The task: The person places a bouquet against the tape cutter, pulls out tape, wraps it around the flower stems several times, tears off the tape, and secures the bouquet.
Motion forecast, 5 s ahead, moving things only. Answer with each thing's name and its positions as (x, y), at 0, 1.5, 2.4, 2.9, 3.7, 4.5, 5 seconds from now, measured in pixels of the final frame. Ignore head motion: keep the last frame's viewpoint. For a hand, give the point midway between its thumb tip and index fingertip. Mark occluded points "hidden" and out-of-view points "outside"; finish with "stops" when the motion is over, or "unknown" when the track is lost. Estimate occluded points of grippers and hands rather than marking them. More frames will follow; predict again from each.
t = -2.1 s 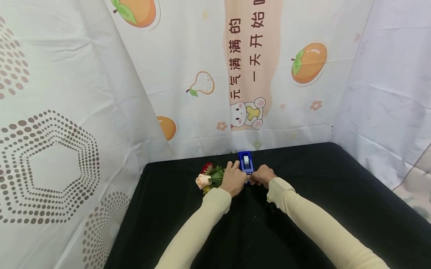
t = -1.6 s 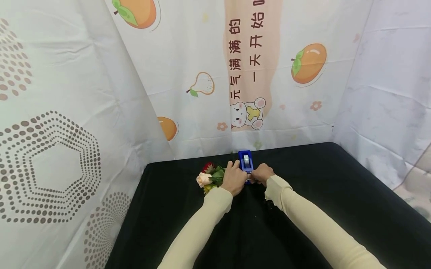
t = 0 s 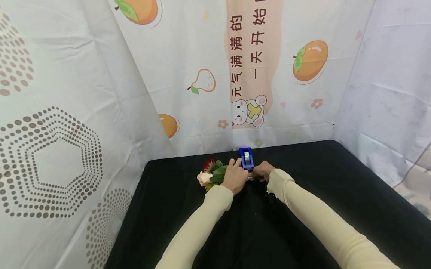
bouquet of red, yellow and peach flowers: (219, 174) (214, 176) (220, 168) (222, 165) (243, 155) (257, 151) (262, 150)
left hand: (249, 179) (245, 184) (247, 180) (245, 180) (240, 184) (238, 180) (243, 177)
right hand: (256, 177) (251, 179) (251, 184) (249, 185) (258, 177) (266, 177) (271, 175)

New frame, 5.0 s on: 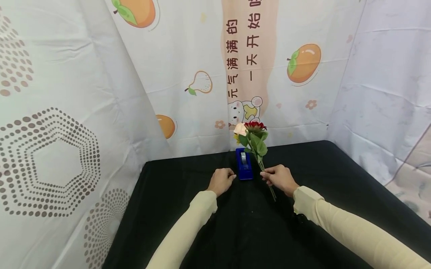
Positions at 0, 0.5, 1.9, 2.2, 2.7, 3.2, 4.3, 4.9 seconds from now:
bouquet of red, yellow and peach flowers: (258, 150) (260, 151) (269, 151) (271, 151) (276, 152) (281, 151) (301, 153) (308, 157)
left hand: (239, 176) (246, 169) stops
right hand: (266, 174) (268, 175) (279, 174) (282, 174) (286, 173) (292, 173) (310, 176) (318, 180)

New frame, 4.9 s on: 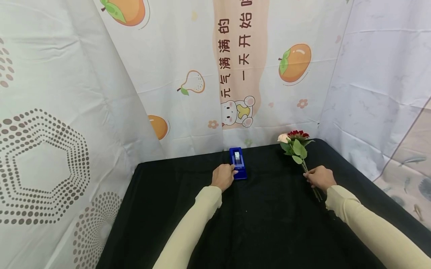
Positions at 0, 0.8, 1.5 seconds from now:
bouquet of red, yellow and peach flowers: (300, 155) (292, 160) (292, 160)

